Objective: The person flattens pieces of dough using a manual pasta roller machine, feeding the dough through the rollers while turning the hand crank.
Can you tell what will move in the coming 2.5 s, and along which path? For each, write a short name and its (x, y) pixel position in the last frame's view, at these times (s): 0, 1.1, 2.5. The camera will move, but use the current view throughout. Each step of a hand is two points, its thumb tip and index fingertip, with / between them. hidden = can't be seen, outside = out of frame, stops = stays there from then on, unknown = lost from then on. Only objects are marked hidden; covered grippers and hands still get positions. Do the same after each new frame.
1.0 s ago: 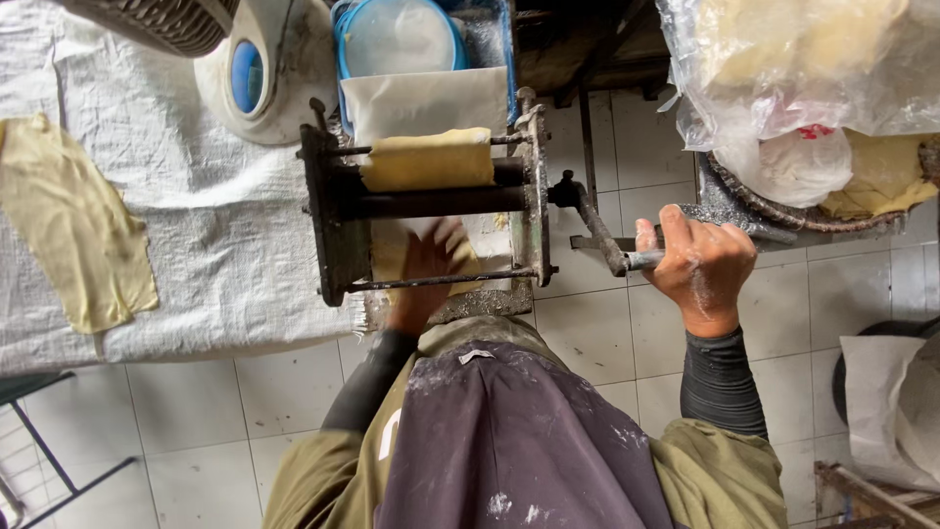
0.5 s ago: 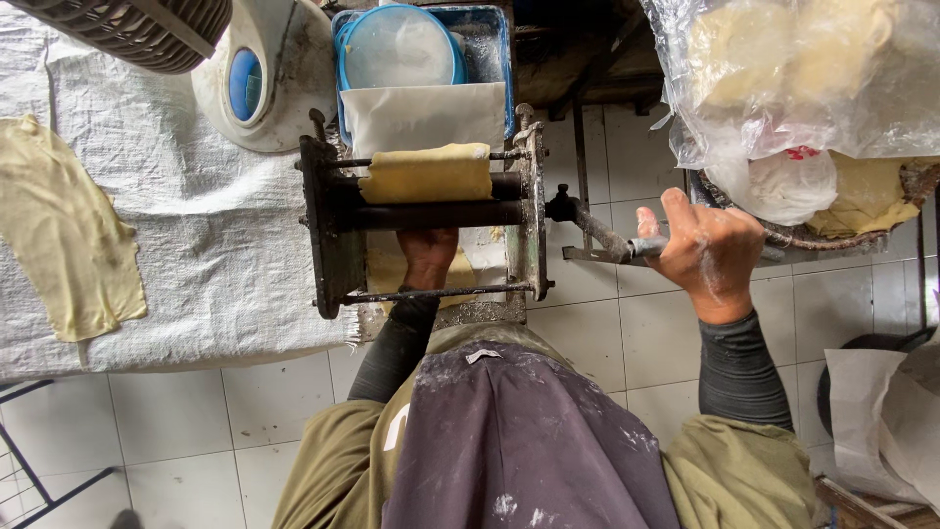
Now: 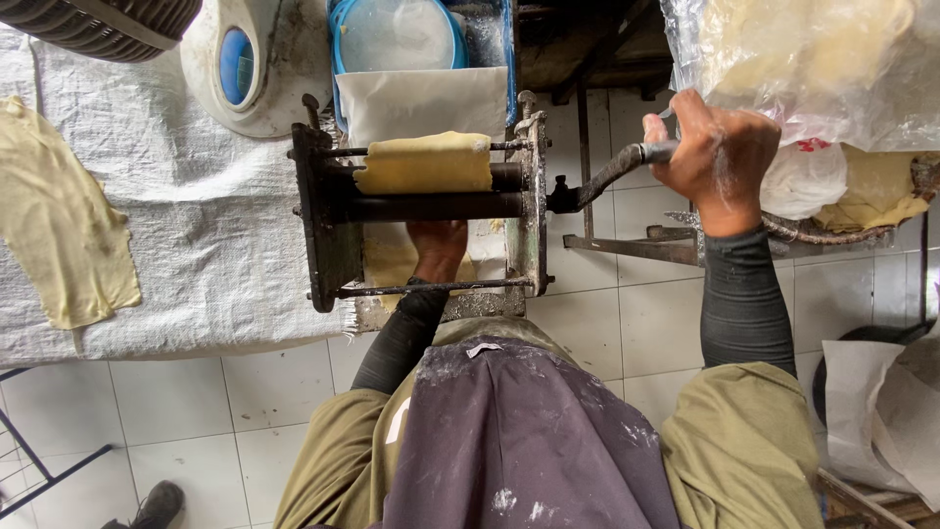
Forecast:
metal hand crank: (613, 169) (594, 118) (563, 175)
left hand: (411, 200)/(428, 186) (365, 191)/(382, 173) (409, 211)/(406, 192)
right hand: (654, 115)/(684, 125) (615, 57)/(642, 73) (578, 133)/(578, 143)

